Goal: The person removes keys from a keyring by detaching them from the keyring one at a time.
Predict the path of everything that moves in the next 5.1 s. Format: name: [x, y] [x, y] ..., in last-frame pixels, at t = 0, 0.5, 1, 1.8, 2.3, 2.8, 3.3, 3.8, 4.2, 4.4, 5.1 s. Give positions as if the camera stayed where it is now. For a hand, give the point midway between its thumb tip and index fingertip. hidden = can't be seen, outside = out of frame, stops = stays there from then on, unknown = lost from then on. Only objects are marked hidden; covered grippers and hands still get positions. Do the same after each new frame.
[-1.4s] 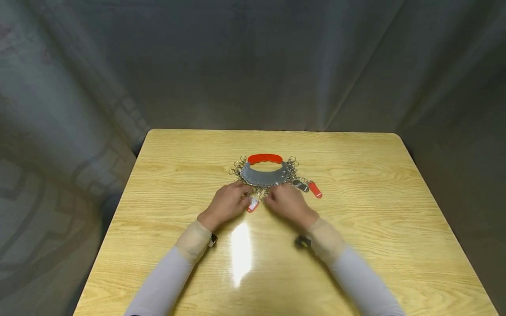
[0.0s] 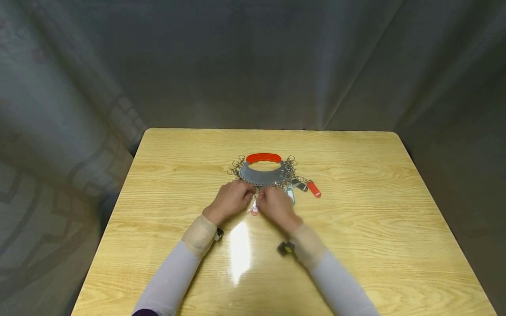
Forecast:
key with red tag and white label: [255, 206] [258, 200] [263, 198] [268, 197] [272, 192] [273, 195] [273, 197] [274, 196] [274, 197] [273, 194] hidden
left hand: [255, 196] [261, 195] [263, 195] stops
right hand: [265, 203] [266, 197] [266, 195] [270, 191] stops

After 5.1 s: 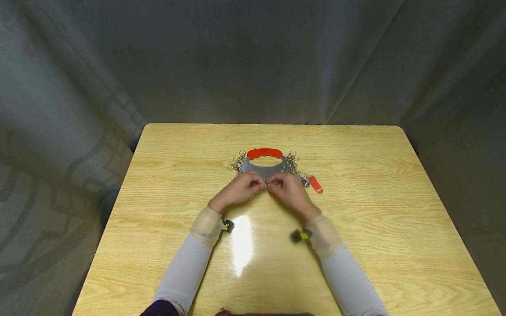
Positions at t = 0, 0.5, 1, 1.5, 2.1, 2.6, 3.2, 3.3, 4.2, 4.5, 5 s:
left hand: [267, 189] [268, 190] [268, 192] [265, 196] [261, 196] [262, 192] [264, 188] [264, 186] [270, 178] [268, 182] [267, 185]

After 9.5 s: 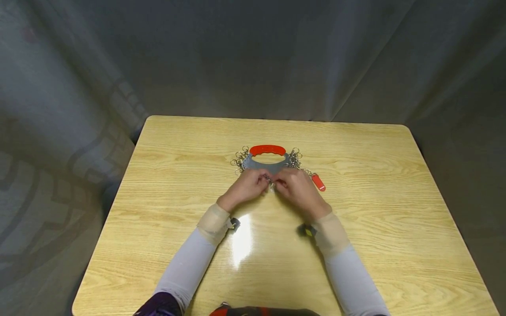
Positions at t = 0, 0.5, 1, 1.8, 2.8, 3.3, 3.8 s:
right hand: [276, 182] [276, 182] [278, 183] [277, 177] [277, 179] [276, 181] [284, 172]

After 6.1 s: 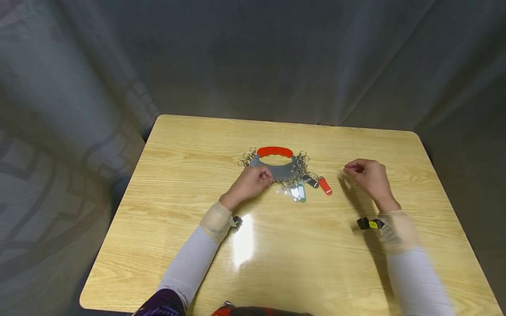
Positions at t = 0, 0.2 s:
right hand: [351, 169] [327, 178]

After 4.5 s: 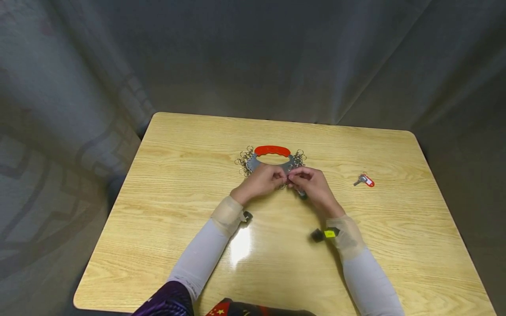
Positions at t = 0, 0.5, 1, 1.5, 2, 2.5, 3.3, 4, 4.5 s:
left hand: [289, 182] [289, 183] [288, 184] [288, 181] [288, 181] [285, 184] [287, 185] [285, 172] [286, 176]

